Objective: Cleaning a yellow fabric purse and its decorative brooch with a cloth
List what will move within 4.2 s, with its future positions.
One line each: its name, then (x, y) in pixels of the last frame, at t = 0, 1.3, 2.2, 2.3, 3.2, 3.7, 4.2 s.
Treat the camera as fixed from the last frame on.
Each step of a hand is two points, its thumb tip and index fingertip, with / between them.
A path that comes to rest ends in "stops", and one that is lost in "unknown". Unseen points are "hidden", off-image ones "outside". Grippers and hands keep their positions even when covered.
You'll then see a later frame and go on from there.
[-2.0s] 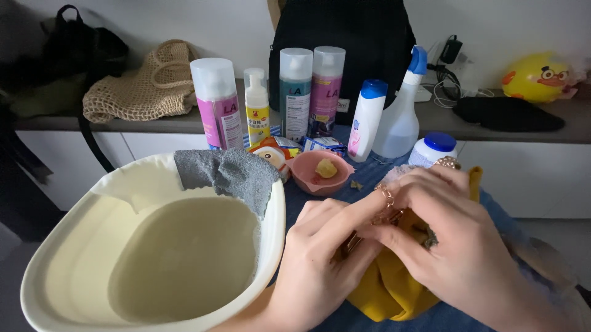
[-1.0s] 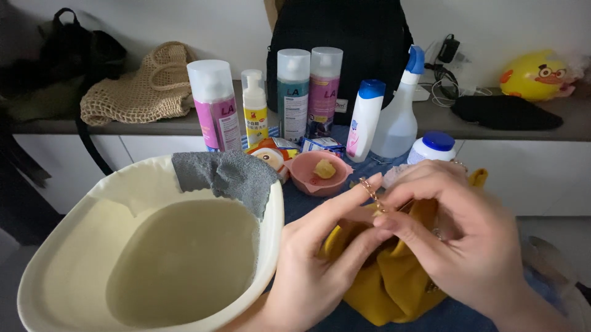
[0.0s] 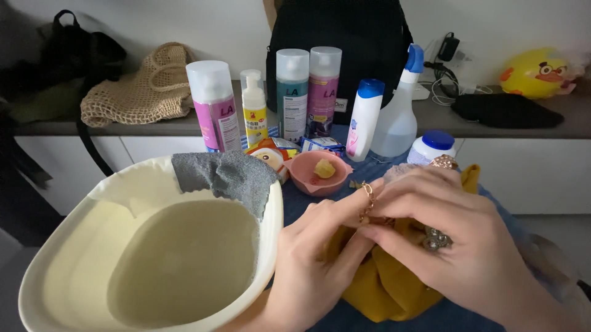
small yellow sponge piece: hidden hidden (382, 223) (381, 224) (373, 235) (377, 230) (378, 235)
left hand: (373, 227)/(372, 186) (375, 233)/(372, 187) (391, 244)/(389, 196) (395, 248)/(390, 195) (383, 245)/(379, 201) (390, 249)/(380, 207) (397, 263)/(390, 206)
right hand: (367, 227)/(364, 223) (371, 223)/(375, 209) (386, 231)/(409, 197) (386, 231)/(406, 199) (374, 240)/(390, 227) (385, 233)/(403, 203) (385, 236)/(399, 214)

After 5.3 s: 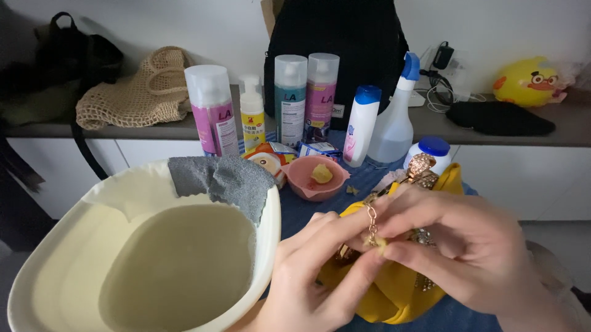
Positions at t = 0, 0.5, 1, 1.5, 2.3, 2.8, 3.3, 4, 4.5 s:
yellow fabric purse with gold chain and brooch: (395, 264) (394, 263) (397, 253) (399, 251) (391, 239) stops
small yellow sponge piece: (378, 244) (374, 241) (364, 258) (375, 259) (382, 245) (381, 252) (375, 272) (380, 265) (370, 266)
left hand: (380, 252)/(374, 206) (387, 255)/(383, 207) (381, 261)/(382, 210) (391, 267)/(390, 217) (406, 280)/(392, 212) (406, 285)/(388, 211) (395, 280)/(390, 219) (400, 284)/(391, 215) (403, 283)/(392, 212)
right hand: (388, 247)/(384, 236) (384, 242)/(390, 225) (369, 270)/(383, 224) (383, 259)/(383, 238) (391, 245)/(399, 233) (385, 256)/(371, 235) (378, 285)/(384, 262) (390, 276)/(395, 263) (373, 272)/(391, 266)

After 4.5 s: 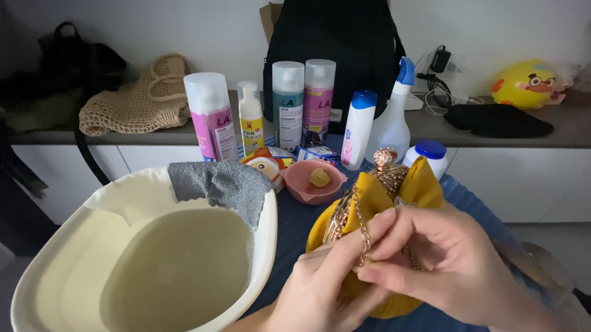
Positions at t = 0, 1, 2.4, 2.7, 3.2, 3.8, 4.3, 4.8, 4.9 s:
yellow fabric purse with gold chain and brooch: (382, 240) (384, 242) (382, 243) (384, 248) (380, 246) (380, 240) (382, 245) (399, 252) (396, 255)
small yellow sponge piece: (363, 267) (388, 285) (375, 271) (373, 262) (370, 246) (382, 250) (379, 273) (413, 305) (416, 298)
left hand: (394, 284)/(382, 214) (405, 295)/(407, 247) (403, 295)/(391, 218) (399, 287)/(385, 213) (394, 275)/(378, 209) (404, 306)/(389, 218) (361, 271)/(375, 214) (389, 310)/(402, 216) (406, 312)/(397, 212)
right hand: (366, 273)/(383, 267) (388, 291)/(409, 283) (381, 283)/(398, 271) (375, 270)/(374, 260) (375, 251)/(393, 249) (381, 255)/(411, 252) (371, 279)/(406, 275) (396, 311)/(436, 298) (409, 303)/(439, 290)

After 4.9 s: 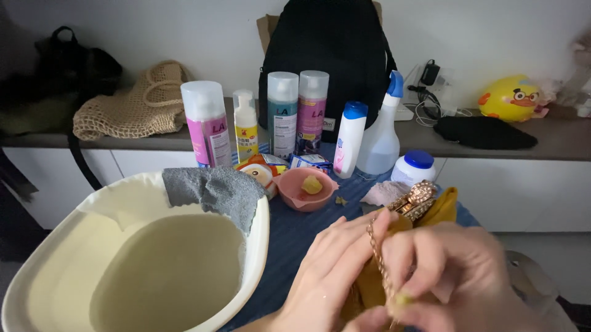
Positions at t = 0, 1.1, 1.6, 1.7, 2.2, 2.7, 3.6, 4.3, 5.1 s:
yellow fabric purse with gold chain and brooch: (383, 260) (420, 264) (428, 266) (423, 260) (434, 263) (423, 263) stops
small yellow sponge piece: (401, 301) outside (553, 223) (540, 233) (494, 266) (456, 269) (460, 311) (463, 308) (454, 300)
left hand: (391, 314)/(385, 220) (406, 252)/(423, 250) (433, 274)/(430, 268) (451, 261)/(440, 271) (477, 263)/(456, 288) (466, 251)/(455, 275) (427, 231)/(415, 262) (422, 227)/(411, 264) (395, 223)/(360, 240)
right hand: (394, 305)/(422, 293) (588, 175)/(565, 213) (551, 191)/(569, 193) (513, 229)/(533, 230) (491, 280)/(493, 255) (466, 266)/(448, 256) (468, 307)/(496, 308) (471, 303)/(460, 306) (468, 298)/(440, 297)

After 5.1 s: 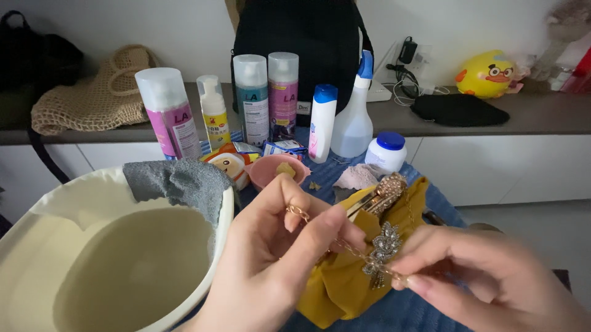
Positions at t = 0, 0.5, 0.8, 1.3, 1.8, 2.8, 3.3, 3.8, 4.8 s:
yellow fabric purse with gold chain and brooch: (366, 251) (369, 250) (373, 250) (388, 259) (410, 316) (367, 298) (353, 291) (339, 267) (333, 280)
small yellow sponge piece: (403, 279) hidden hidden hidden (419, 157) (415, 211) (402, 232) (378, 234) (413, 271)
left hand: (332, 213)/(296, 232) (366, 237)/(328, 253) (400, 290)/(372, 237) (385, 233)/(378, 229) (351, 154)/(347, 155) (361, 180)/(361, 211) (390, 250)/(374, 275) (367, 235)/(357, 255) (385, 256)/(376, 276)
right hand: (415, 277)/(391, 278) (412, 283)/(390, 273) (427, 266)/(412, 259) (446, 229)/(414, 214) (419, 153)/(390, 147) (435, 213)/(409, 199) (405, 241)/(389, 226) (381, 241)/(379, 244) (413, 277)/(412, 271)

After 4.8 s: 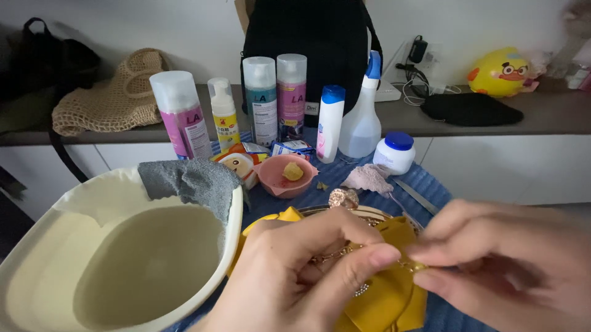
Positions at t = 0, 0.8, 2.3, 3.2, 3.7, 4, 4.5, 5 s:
yellow fabric purse with gold chain and brooch: (340, 275) (338, 281) (344, 302) (349, 306) (346, 289) (347, 284) stops
small yellow sponge piece: (418, 268) (451, 289) (450, 269) (409, 190) (386, 204) (375, 191) (372, 199) (370, 194)
left hand: (390, 252)/(381, 271) (416, 274)/(400, 293) (363, 190)/(335, 206) (389, 215)/(373, 262) (338, 187)/(349, 232) (336, 187)/(353, 227) stops
right hand: (419, 274)/(417, 268) (452, 308)/(433, 275) (452, 280)/(429, 265) (413, 200)/(396, 190) (395, 206)/(370, 199) (380, 196)/(368, 186) (381, 201)/(378, 194) (373, 196)/(367, 182)

